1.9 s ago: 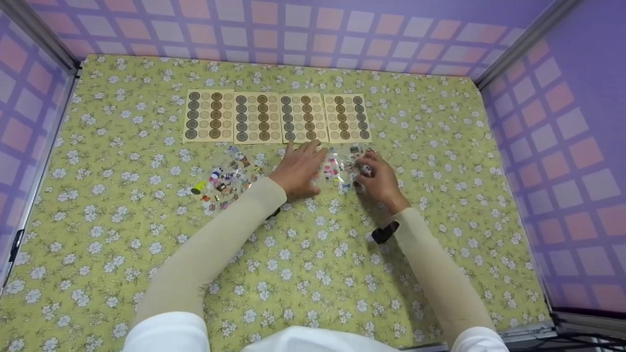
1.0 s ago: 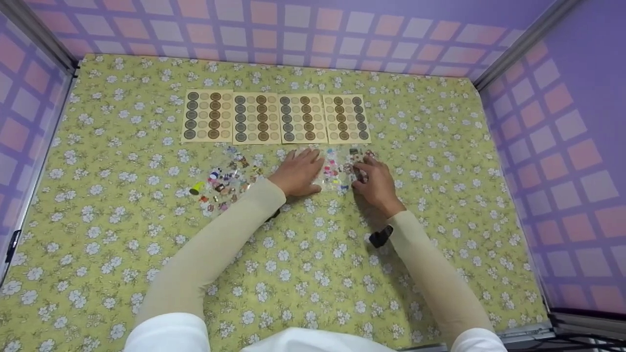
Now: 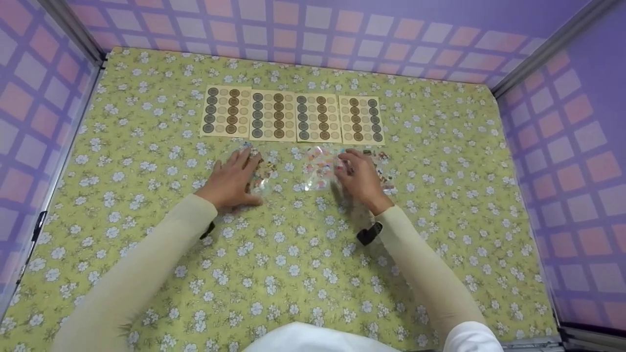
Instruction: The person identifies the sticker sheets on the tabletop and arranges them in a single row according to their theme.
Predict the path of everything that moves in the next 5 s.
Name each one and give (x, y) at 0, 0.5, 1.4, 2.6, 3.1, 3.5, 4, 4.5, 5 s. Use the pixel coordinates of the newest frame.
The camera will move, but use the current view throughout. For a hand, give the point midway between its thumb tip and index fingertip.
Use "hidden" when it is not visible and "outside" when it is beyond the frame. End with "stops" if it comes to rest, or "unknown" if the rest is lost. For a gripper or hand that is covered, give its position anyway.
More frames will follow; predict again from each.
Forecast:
clear sticker sheet with yellow and dark stickers: (233, 180) (236, 182) (268, 173) (292, 176) (292, 182) (289, 177) (288, 171) (291, 161) (293, 163)
clear sticker sheet with brown stickers: (253, 171) (252, 173) (248, 171) (219, 168) stops
left hand: (259, 174) (251, 175) (274, 159) (233, 162) (292, 157) (287, 165) (279, 153) (274, 144) (270, 149)
right hand: (333, 160) (295, 162) (276, 163) (300, 157) (292, 173) (292, 171) (305, 154) (309, 151) (314, 151)

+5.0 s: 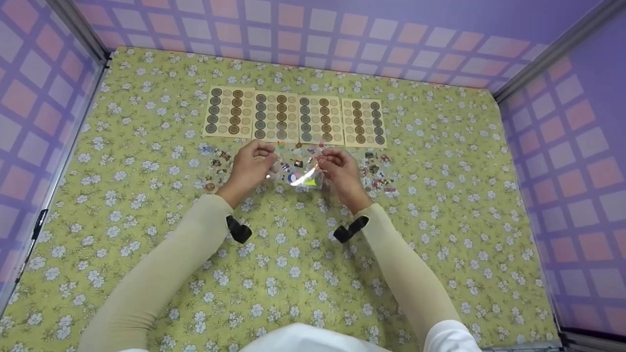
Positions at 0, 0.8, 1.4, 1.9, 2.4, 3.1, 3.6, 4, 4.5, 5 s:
clear sticker sheet with yellow and dark stickers: (296, 164) (282, 162) (285, 168) stops
clear sticker sheet with brown stickers: (221, 168) (221, 168) (221, 168) (221, 168) (221, 168) (220, 169) (219, 170) (223, 167) (249, 168) (276, 171)
left hand: (274, 150) (258, 158) (264, 158) (261, 160) (256, 157) (233, 171) (230, 169) (235, 160) (264, 162) (284, 169)
right hand: (317, 153) (329, 147) (306, 164) (301, 167) (300, 167) (300, 166) (300, 167) (302, 160) (285, 153) (282, 161)

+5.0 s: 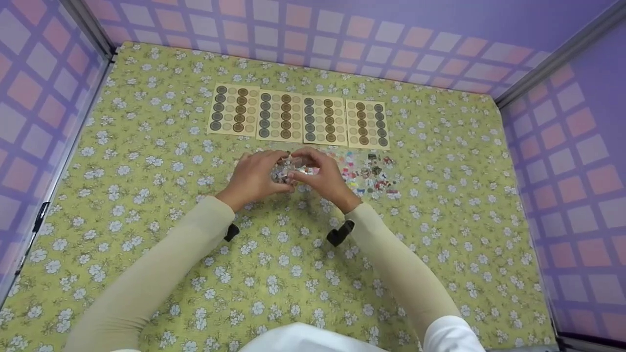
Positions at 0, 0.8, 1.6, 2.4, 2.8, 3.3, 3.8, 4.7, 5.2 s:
clear sticker sheet with brown stickers: (281, 169) (289, 171) (296, 162) (309, 171) (305, 178) (302, 177) (299, 172) (288, 178) (273, 180)
left hand: (288, 168) (281, 167) (280, 159) (299, 169) (299, 184) (301, 184) (288, 175) (280, 178) (275, 177)
right hand: (287, 160) (300, 158) (311, 145) (319, 140) (308, 151) (303, 155) (306, 160) (294, 176) (285, 173)

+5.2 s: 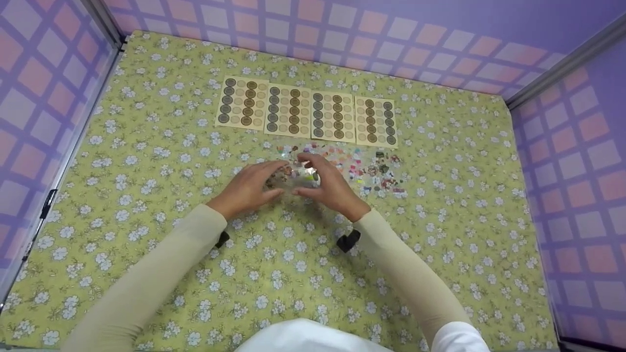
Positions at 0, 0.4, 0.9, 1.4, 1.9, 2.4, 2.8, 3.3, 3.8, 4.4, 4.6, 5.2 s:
clear sticker sheet with brown stickers: (281, 175) (252, 159) (252, 165) (245, 161) (235, 157) stops
left hand: (282, 172) (257, 157) (266, 160) (261, 158) (252, 154) (274, 161) unknown

